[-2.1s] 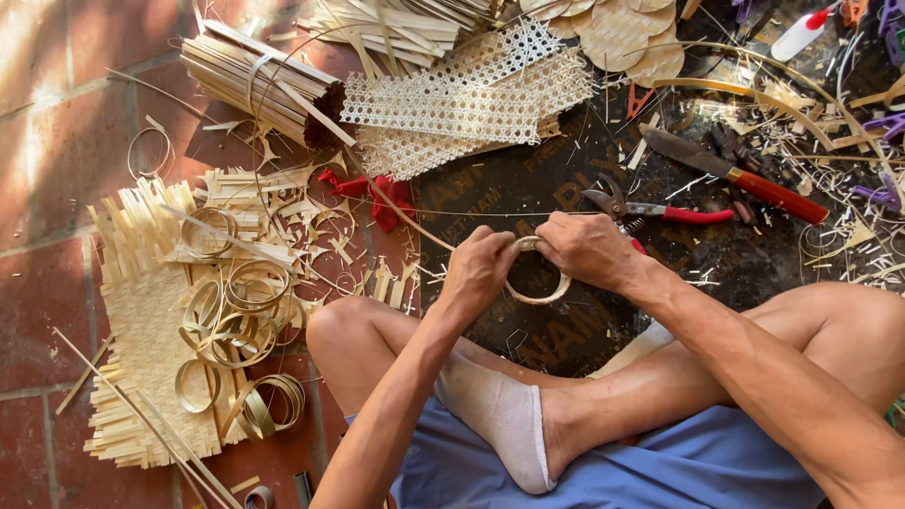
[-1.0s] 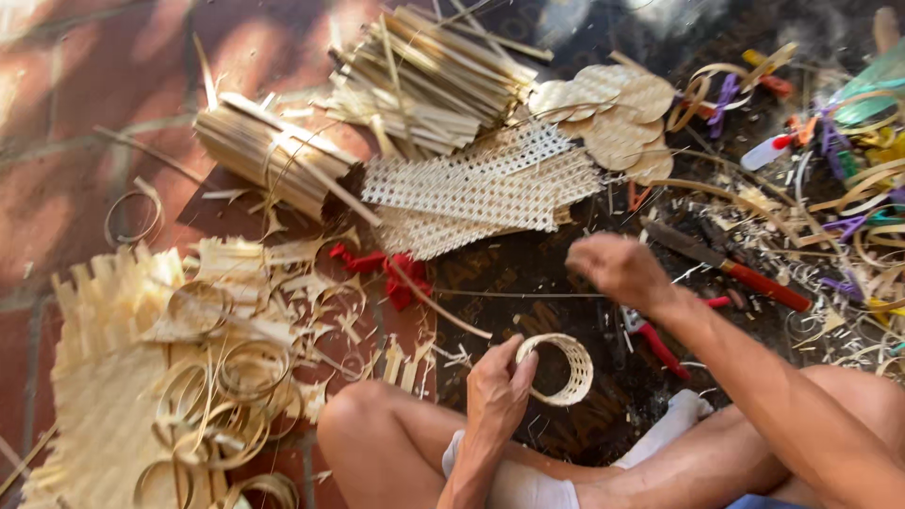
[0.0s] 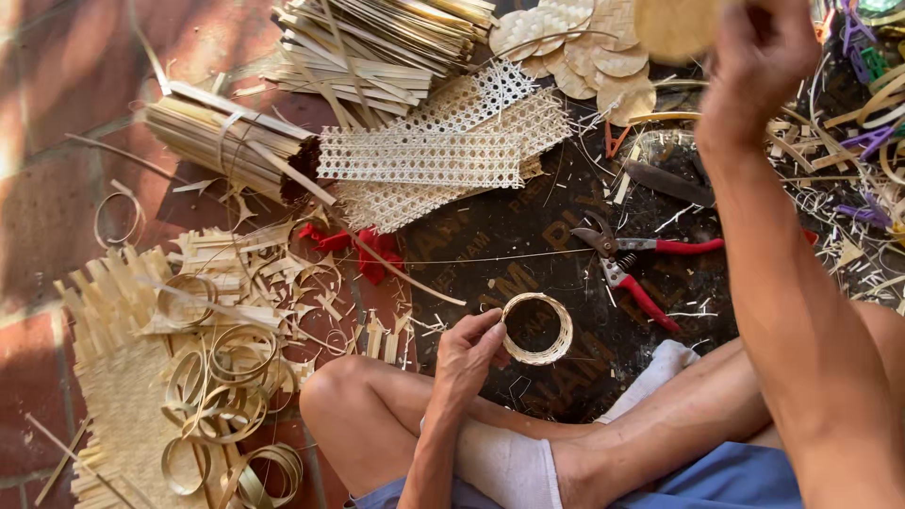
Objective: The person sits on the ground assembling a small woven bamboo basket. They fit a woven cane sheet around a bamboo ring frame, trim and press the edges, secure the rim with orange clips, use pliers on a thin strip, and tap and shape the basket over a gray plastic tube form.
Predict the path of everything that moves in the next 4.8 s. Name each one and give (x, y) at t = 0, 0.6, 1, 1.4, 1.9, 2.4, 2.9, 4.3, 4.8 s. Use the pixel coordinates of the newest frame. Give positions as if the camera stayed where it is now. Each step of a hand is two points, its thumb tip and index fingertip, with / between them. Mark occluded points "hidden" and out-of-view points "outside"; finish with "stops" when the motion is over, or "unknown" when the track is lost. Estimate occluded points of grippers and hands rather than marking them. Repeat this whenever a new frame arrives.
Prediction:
small woven cane basket cylinder: (537, 328) (535, 340) (536, 342) (538, 337) (535, 340) (532, 336) (535, 335) (430, 388) (506, 280)
round woven bamboo disc: (676, 24) (537, 339) (536, 342) (538, 337) (535, 340) (532, 336) (535, 342) hidden hidden
left hand: (499, 327)/(502, 315) (501, 333)/(505, 317) (519, 352)/(507, 316) (531, 364)/(502, 313) (534, 358)/(503, 313) (524, 367)/(500, 311) (518, 312)/(514, 294) (431, 432)/(425, 432) (501, 307)/(501, 305)
right hand: outside (566, 337)/(567, 322) (552, 339)/(563, 326) (549, 331)/(565, 308) (542, 351)/(557, 318) (557, 345)/(557, 316) (526, 305)/(522, 287) (480, 414)/(479, 407) (536, 308)/(540, 299)

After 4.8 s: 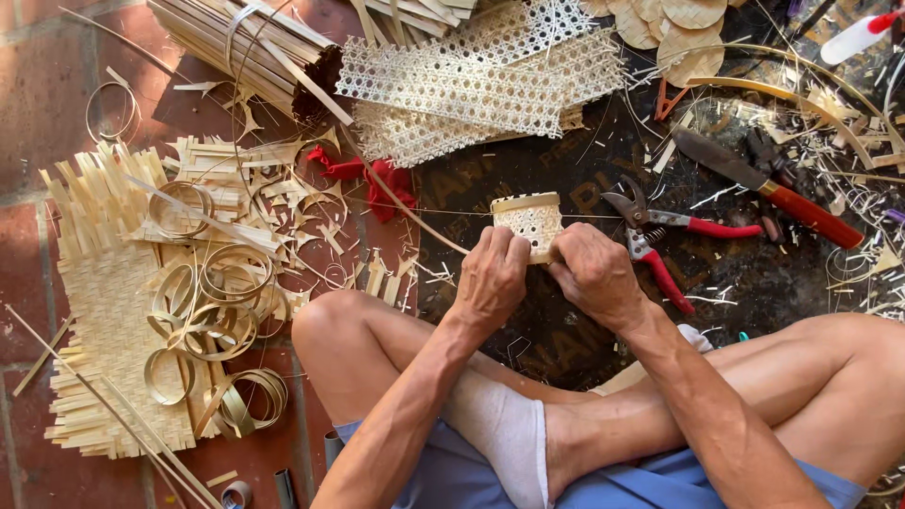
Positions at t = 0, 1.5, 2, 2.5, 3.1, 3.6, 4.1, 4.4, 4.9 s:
small woven cane basket cylinder: (527, 226) (568, 222) (569, 221) (551, 211) (571, 225) (578, 228) (572, 223) (560, 232) (574, 230)
left hand: (516, 254)/(518, 251) (546, 252)/(540, 248) (548, 252)/(549, 246) (537, 241)/(535, 241) (538, 256)/(534, 246) (559, 260)/(561, 252) (559, 259)/(551, 250) (535, 258)/(525, 254) (561, 263)/(557, 257)
right hand: (553, 260)/(561, 250) (578, 262)/(586, 248) (583, 253)/(589, 248) (572, 244)/(575, 241) (569, 272)/(583, 249) (590, 275)/(605, 256) (592, 262)/(604, 250) (586, 271)/(603, 251) (599, 265)/(608, 254)

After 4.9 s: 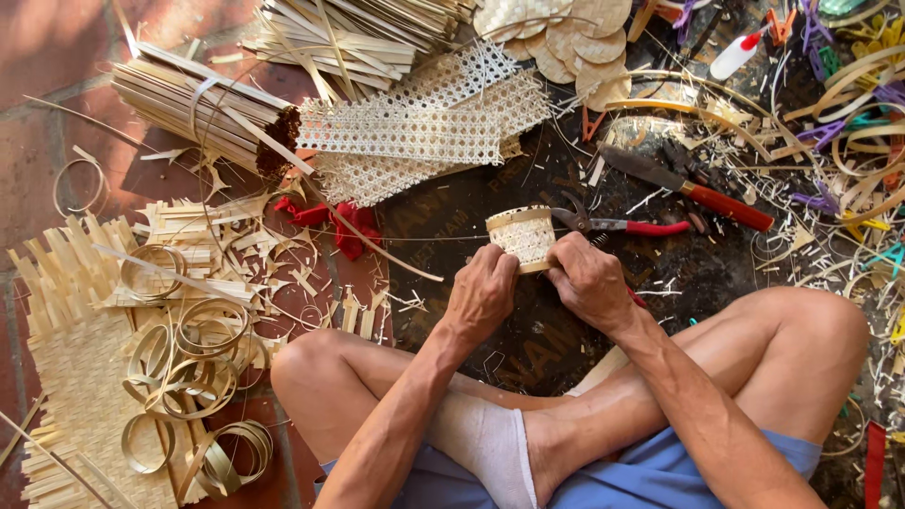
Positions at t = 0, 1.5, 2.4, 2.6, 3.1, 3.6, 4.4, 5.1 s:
small woven cane basket cylinder: (522, 238) (500, 293) (503, 290) (492, 275) (501, 288) (475, 336) (398, 445) (380, 469)
round woven bamboo disc: hidden (500, 293) (502, 293) (491, 278) (492, 293) (484, 342) (409, 438) (376, 474)
left hand: (516, 269)/(511, 264) (478, 274)/(475, 258) (480, 304)/(475, 274) (465, 290)/(459, 263) (451, 290)/(471, 277) (418, 348)/(432, 310) (350, 478)/(397, 418) (340, 475)/(375, 412)
right hand: (548, 266)/(553, 254) (513, 287)/(527, 262) (517, 288)/(519, 264) (508, 278)/(514, 257) (514, 304)/(526, 276) (503, 369)/(512, 324) (396, 476)/(398, 370) (370, 473)/(379, 386)

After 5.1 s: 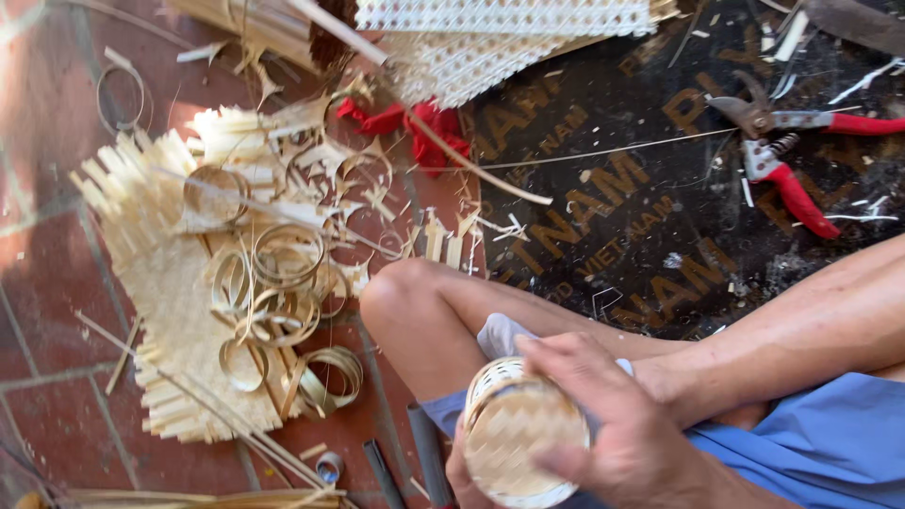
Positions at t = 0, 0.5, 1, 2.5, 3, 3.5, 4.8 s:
small woven cane basket cylinder: (520, 431) (674, 195) (691, 190) (719, 184) stops
round woven bamboo disc: (523, 443) (682, 198) (696, 193) (728, 184) stops
red-handled pruning shears: (776, 141) (776, 141) (776, 141) (786, 116) (828, 271) (741, 385) (723, 414)
thin curved bamboo strip: (474, 168) (474, 168) (474, 168) (590, 284) (573, 328) (555, 355) (542, 368)
left hand: (480, 441)/(501, 361) (638, 200)/(626, 169) (638, 201)/(624, 176) (618, 282)/(614, 278) (613, 327)/(609, 323) (636, 352)/(627, 347) (620, 389)/(618, 382)
right hand: (532, 455)/(529, 345) (706, 148)/(714, 102) (742, 156)/(726, 123) (788, 165)/(819, 90) (809, 316)/(776, 243) (745, 402)/(727, 327) (737, 420)/(721, 369)

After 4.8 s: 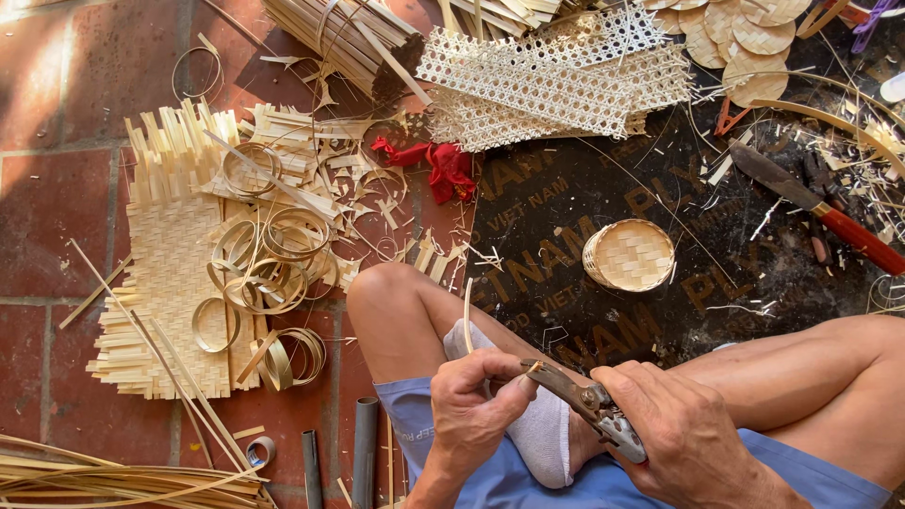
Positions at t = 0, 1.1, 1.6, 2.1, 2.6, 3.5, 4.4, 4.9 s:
small woven cane basket cylinder: (628, 254) (628, 254) (628, 254) (628, 254) (628, 254) (628, 254) (654, 260) (649, 259)
round woven bamboo disc: (633, 254) (633, 254) (633, 254) (633, 254) (633, 254) (633, 254) (656, 261) (651, 259)
red-handled pruning shears: (601, 414) (696, 238) (705, 244) stops
thin curved bamboo strip: (477, 353) (467, 339) (616, 375) (676, 403) (675, 269) (660, 227) stops
left hand: (530, 378)/(530, 373) (450, 374)/(459, 357) (440, 337)/(454, 330) (500, 340)/(518, 336) (602, 345)/(628, 328) (611, 337)/(633, 308) (640, 309)/(656, 284) (640, 306)/(653, 282)
right hand: (610, 422)/(603, 374) (680, 255)/(716, 229) (760, 360)/(709, 331) (882, 401)/(836, 405) (703, 372)/(686, 349) (662, 325)/(659, 302) (662, 325)/(661, 306) (659, 319)/(663, 308)

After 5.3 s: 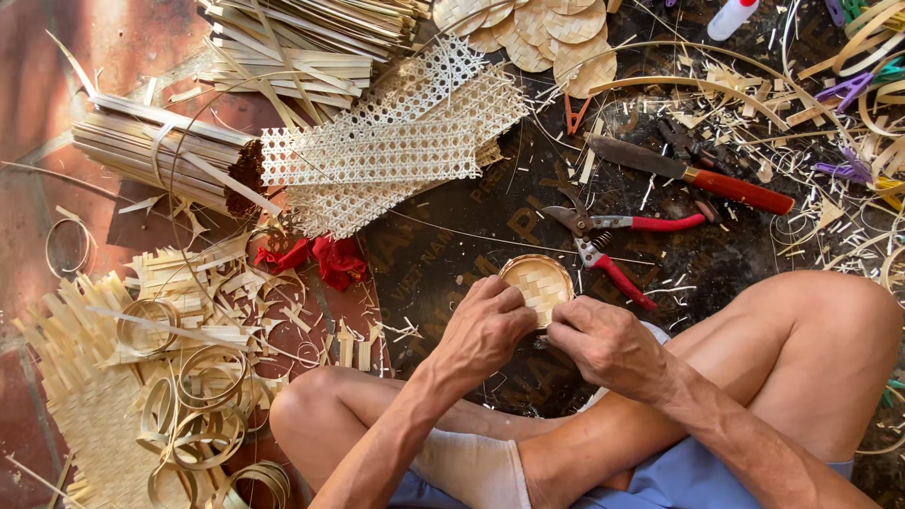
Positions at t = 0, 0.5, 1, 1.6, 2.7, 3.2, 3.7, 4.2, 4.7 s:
small woven cane basket cylinder: (536, 288) (526, 278) (521, 275) (519, 271) (517, 267) (517, 264) (521, 266) (527, 276) (530, 286)
round woven bamboo disc: (537, 288) (528, 275) (524, 275) (519, 273) (521, 269) (521, 267) (524, 269) (531, 277) (531, 289)
thin curved bamboo strip: (536, 257) (525, 250) (520, 246) (516, 245) (514, 236) (513, 235) (517, 237) (523, 247) (527, 256)
left hand: (526, 327)/(529, 324) (522, 320)/(513, 293) (517, 318)/(510, 313) (513, 316)/(515, 309) (504, 323)/(498, 317) (506, 322)/(496, 317) (501, 320)/(492, 312) (516, 335)/(518, 318) (515, 335)/(523, 317)
right hand: (561, 341)/(556, 331) (540, 308)/(531, 298) (560, 313)/(554, 307) (540, 301)/(546, 295) (554, 300)/(547, 296) (555, 310)/(537, 291) (557, 323)/(548, 313) (535, 320)/(533, 306) (555, 325)/(558, 310)

